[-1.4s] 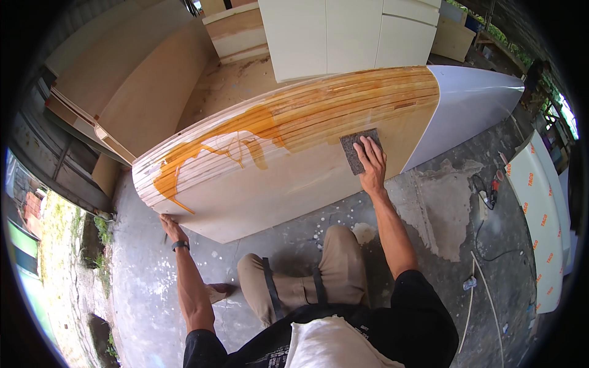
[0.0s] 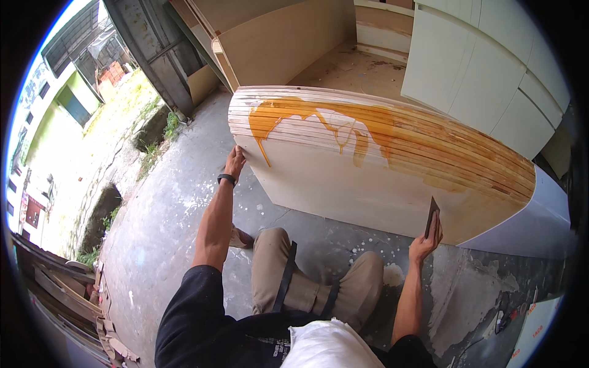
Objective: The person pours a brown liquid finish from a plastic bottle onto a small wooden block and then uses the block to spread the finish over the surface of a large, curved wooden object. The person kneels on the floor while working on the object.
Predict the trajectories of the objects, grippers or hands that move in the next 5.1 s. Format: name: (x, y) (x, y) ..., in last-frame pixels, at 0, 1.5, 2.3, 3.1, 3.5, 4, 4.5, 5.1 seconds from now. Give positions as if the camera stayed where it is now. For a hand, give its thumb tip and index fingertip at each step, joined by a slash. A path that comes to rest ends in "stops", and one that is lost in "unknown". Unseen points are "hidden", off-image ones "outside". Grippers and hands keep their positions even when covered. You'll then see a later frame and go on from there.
dark flat rectangular spreader block: (432, 218) (259, 96) (247, 100) (233, 109) (232, 102) (254, 101) (228, 107) (222, 129)
left hand: (238, 145)/(243, 143) (249, 135)/(255, 124) (251, 136)/(256, 125) (245, 136)/(250, 125) (250, 136)/(258, 135) (250, 138)/(257, 139) (250, 138)/(257, 141) (257, 145)/(260, 146)
right hand: (429, 228)/(436, 213) (270, 102)/(262, 90) (256, 108)/(251, 96) (242, 117)/(237, 105) (237, 110)/(236, 95) (262, 115)/(261, 105) (236, 116)/(234, 104) (228, 138)/(225, 123)

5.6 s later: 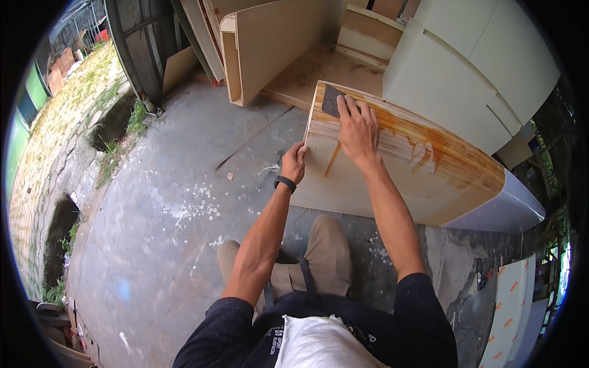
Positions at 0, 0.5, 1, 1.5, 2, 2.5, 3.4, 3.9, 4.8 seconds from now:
dark flat rectangular spreader block: (336, 103) (311, 144) (322, 116) (311, 156) (346, 126) (297, 155) (314, 167) (372, 114) (360, 108)
left hand: (304, 146)/(305, 144) (299, 163)/(297, 160) (295, 189)/(293, 181) (304, 216)/(304, 206) (284, 202)/(282, 190) (263, 206)/(257, 193) (237, 216)/(232, 204) (273, 165)/(276, 154) (288, 161)/(298, 147)
right hand: (346, 119)/(342, 99) (314, 156)/(311, 135) (328, 130)/(323, 106) (313, 167)/(307, 147) (360, 141)/(353, 120) (301, 165)/(291, 150) (312, 178)/(306, 159) (387, 129)/(376, 108) (379, 120)/(366, 107)

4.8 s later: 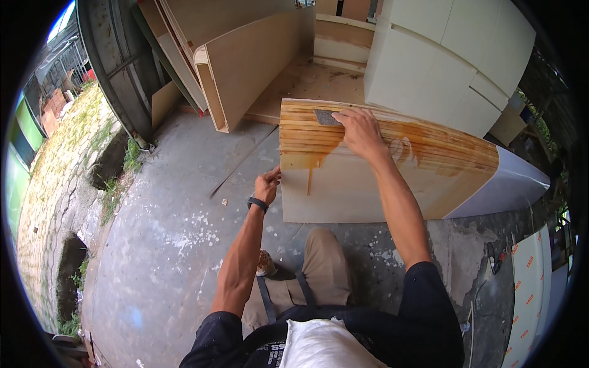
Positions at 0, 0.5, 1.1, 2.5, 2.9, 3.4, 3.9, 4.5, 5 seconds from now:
dark flat rectangular spreader block: (329, 118) (326, 131) (345, 160) (370, 117) (359, 125) (359, 177) (403, 132) (395, 122) (397, 122)
right hand: (350, 126)/(336, 116) (343, 140)/(332, 128) (359, 174)/(351, 156) (389, 122)/(376, 114) (381, 132)/(367, 123) (366, 185)/(358, 171) (418, 145)/(408, 128) (413, 131)/(401, 118) (413, 128)/(401, 120)

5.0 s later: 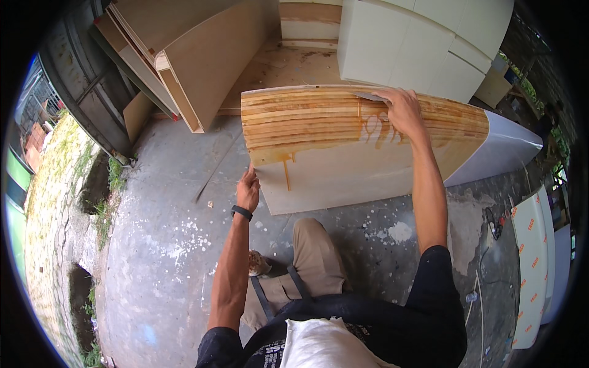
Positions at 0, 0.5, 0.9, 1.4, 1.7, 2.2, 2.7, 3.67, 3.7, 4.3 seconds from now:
dark flat rectangular spreader block: (372, 98) (368, 129) (364, 166) (398, 106) (394, 96) (399, 103) (397, 108) (361, 165) (358, 167) (426, 105)
right hand: (390, 102)/(375, 94) (385, 140)/(371, 122) (373, 177)/(363, 159) (416, 116)/(403, 101) (413, 104)/(400, 93) (417, 106)/(403, 97) (418, 116)/(402, 103) (354, 179)/(364, 161) (350, 180)/(360, 163) (439, 115)/(431, 99)

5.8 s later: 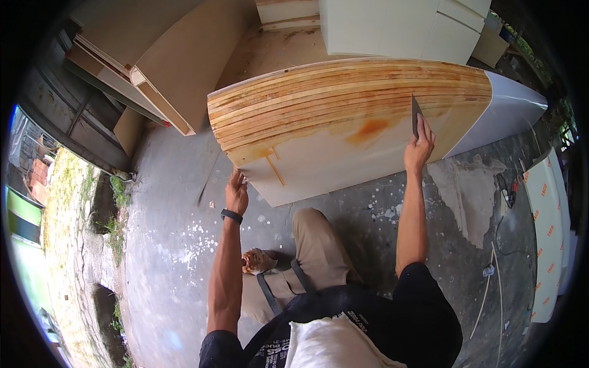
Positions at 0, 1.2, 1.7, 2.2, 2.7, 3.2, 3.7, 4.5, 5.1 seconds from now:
dark flat rectangular spreader block: (417, 116) (259, 161) (247, 168) (463, 72) (485, 97) (484, 94) stops
left hand: (243, 187)/(238, 164) (212, 220)/(204, 203) (203, 228)/(192, 211) (203, 282)/(195, 271) outside outside outside (460, 332)/(424, 342) (462, 308)/(422, 321)
right hand: (415, 131)/(417, 114) (253, 178)/(261, 161) (243, 183)/(243, 174) (462, 81)/(457, 77) (494, 114)/(486, 91) (491, 106)/(485, 88) (487, 102)/(481, 83) (487, 100)/(481, 81) (491, 102)/(485, 88)

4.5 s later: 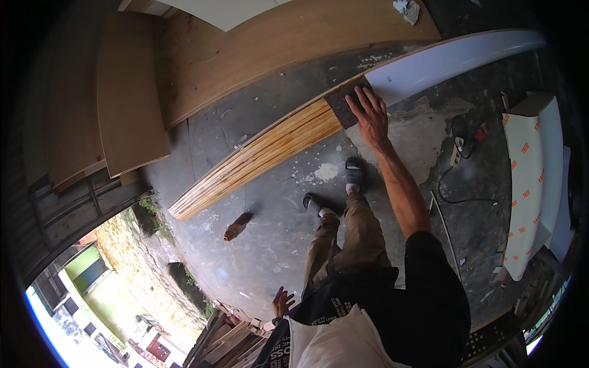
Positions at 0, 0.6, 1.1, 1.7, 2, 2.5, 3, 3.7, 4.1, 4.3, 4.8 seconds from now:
dark flat rectangular spreader block: (350, 103) (353, 109) (360, 125) (363, 140) (358, 116) (349, 128) (356, 122) (359, 124) (359, 129) (362, 134) (370, 121)
left hand: (282, 293)/(281, 287) (278, 286)/(276, 280) (271, 291)/(272, 286) (286, 277)/(285, 273) (289, 277)/(288, 273) (286, 273)/(285, 268) (284, 271)/(286, 267) (285, 269)/(285, 265) (280, 270)/(281, 267) (281, 267)/(280, 265) (284, 264)/(284, 261)
right hand: (363, 112)/(348, 96) (366, 119)/(356, 103) (369, 135)/(361, 118) (370, 146)/(363, 134) (367, 123)/(359, 110) (359, 137)/(350, 121) (367, 133)/(360, 115) (371, 134)/(364, 118) (365, 136)/(363, 122) (366, 142)/(367, 132) (362, 130)/(374, 118)

